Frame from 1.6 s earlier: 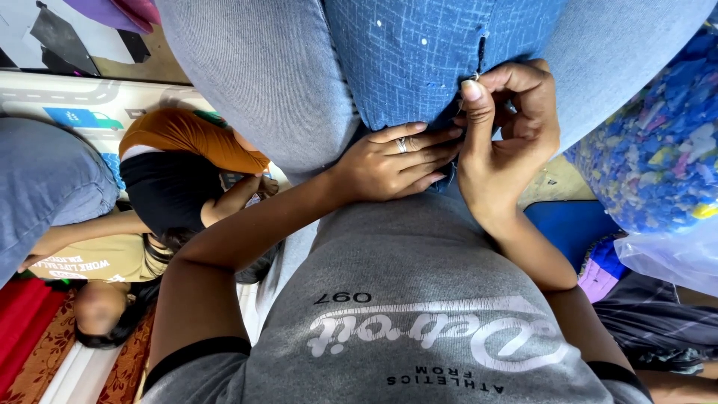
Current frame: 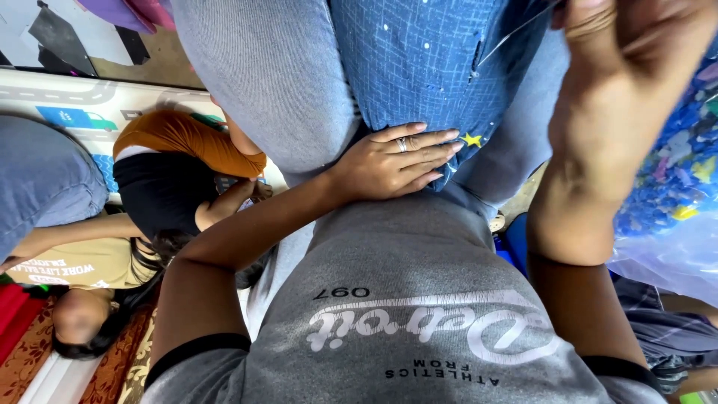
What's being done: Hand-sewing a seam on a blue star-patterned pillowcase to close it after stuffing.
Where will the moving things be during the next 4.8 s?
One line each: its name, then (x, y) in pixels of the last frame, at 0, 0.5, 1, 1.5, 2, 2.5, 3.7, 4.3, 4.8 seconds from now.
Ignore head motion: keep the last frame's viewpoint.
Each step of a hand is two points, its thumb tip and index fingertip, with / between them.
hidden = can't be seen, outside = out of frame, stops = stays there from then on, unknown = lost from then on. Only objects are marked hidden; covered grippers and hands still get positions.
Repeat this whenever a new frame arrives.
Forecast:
sewing needle with white thread: (541, 13) (519, 33) (497, 53) (478, 72) (463, 79) (527, 103) (487, 69) (584, 76) (488, 101)

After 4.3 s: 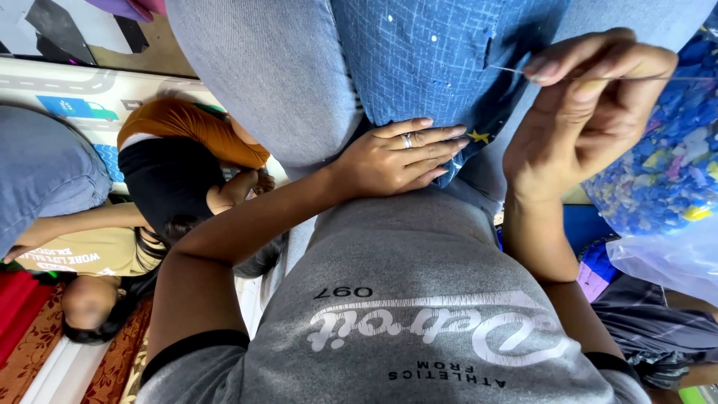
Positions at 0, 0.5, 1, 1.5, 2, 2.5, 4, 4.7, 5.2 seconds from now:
sewing needle with white thread: (600, 79) (496, 100) (495, 77) (501, 67) (501, 59) (502, 57) (500, 76) (499, 74) (476, 85)
right hand: (589, 79)/(590, 80) (513, 93)/(508, 91) (530, 73)/(528, 72) (545, 59)/(533, 62) (559, 36)/(541, 53) (565, 26)/(545, 46) (540, 104)/(526, 84) (535, 103)/(522, 82) (479, 107)/(485, 111)

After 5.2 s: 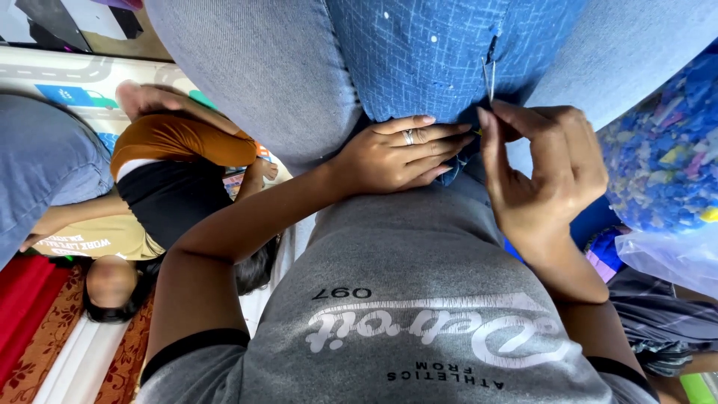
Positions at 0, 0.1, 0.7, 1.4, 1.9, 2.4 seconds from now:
right hand: (489, 105)/(496, 110) (477, 112)/(486, 116) (463, 115)/(468, 111) (470, 107)/(474, 107) (473, 108)/(476, 111) (477, 109)/(475, 115)

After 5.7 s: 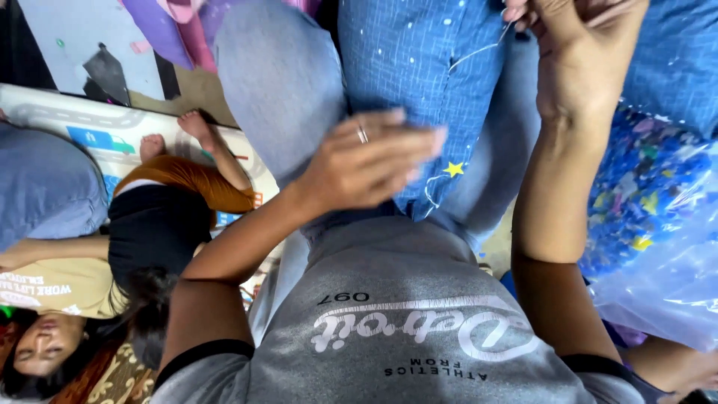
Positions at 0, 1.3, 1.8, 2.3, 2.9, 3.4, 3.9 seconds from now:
blue star-patterned pillow: (417, 73) (444, 56) (445, 50) stops
sewing needle with white thread: (505, 29) (452, 42) (461, 26) (473, 7) (474, 16) (477, 20) hidden
left hand: (413, 170)/(429, 153) (454, 41)/(451, 37) (458, 18)/(456, 15) (478, 3)/outside (484, 1)/(482, 1) outside/(489, 2) (498, 12)/(496, 14)

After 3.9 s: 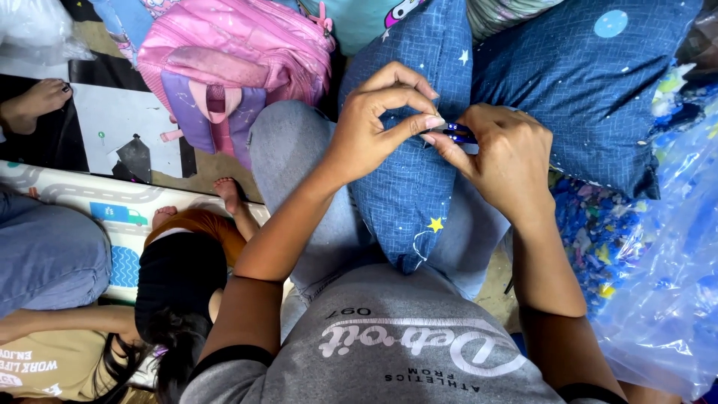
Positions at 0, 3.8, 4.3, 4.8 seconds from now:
left hand: (438, 117)/(438, 118) outside (387, 101)/(395, 92) (423, 220)/(445, 204)

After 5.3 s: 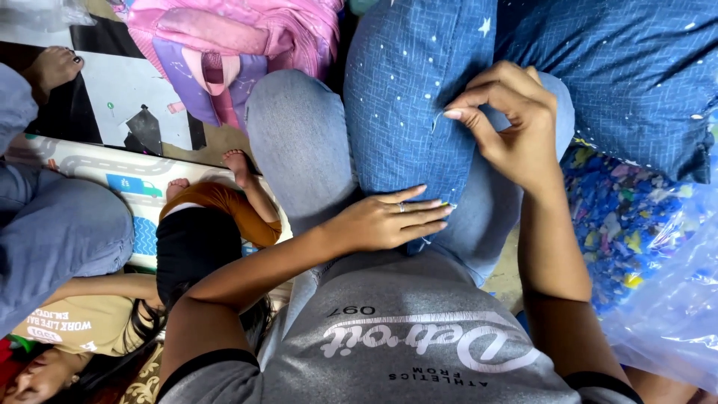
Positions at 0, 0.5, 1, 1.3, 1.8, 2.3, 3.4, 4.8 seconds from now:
blue star-patterned pillow: (413, 107) (422, 109) (422, 107) (424, 107) (426, 114) (428, 115) (424, 119) (424, 120)
left hand: (416, 215)/(447, 216) (424, 114)/(417, 117) (457, 121)/(448, 108) (455, 102)/(446, 102) (435, 115)/(427, 123) (428, 116)/(426, 118) (459, 116)/(455, 116) (435, 123)/(437, 119)
right hand: (446, 103)/(451, 106) (456, 94)/(447, 77) (459, 90)/(465, 84) (453, 102)/(464, 101) (448, 120)/(451, 117) (454, 121)/(458, 120) (467, 99)/(467, 99) (447, 129)/(450, 128)

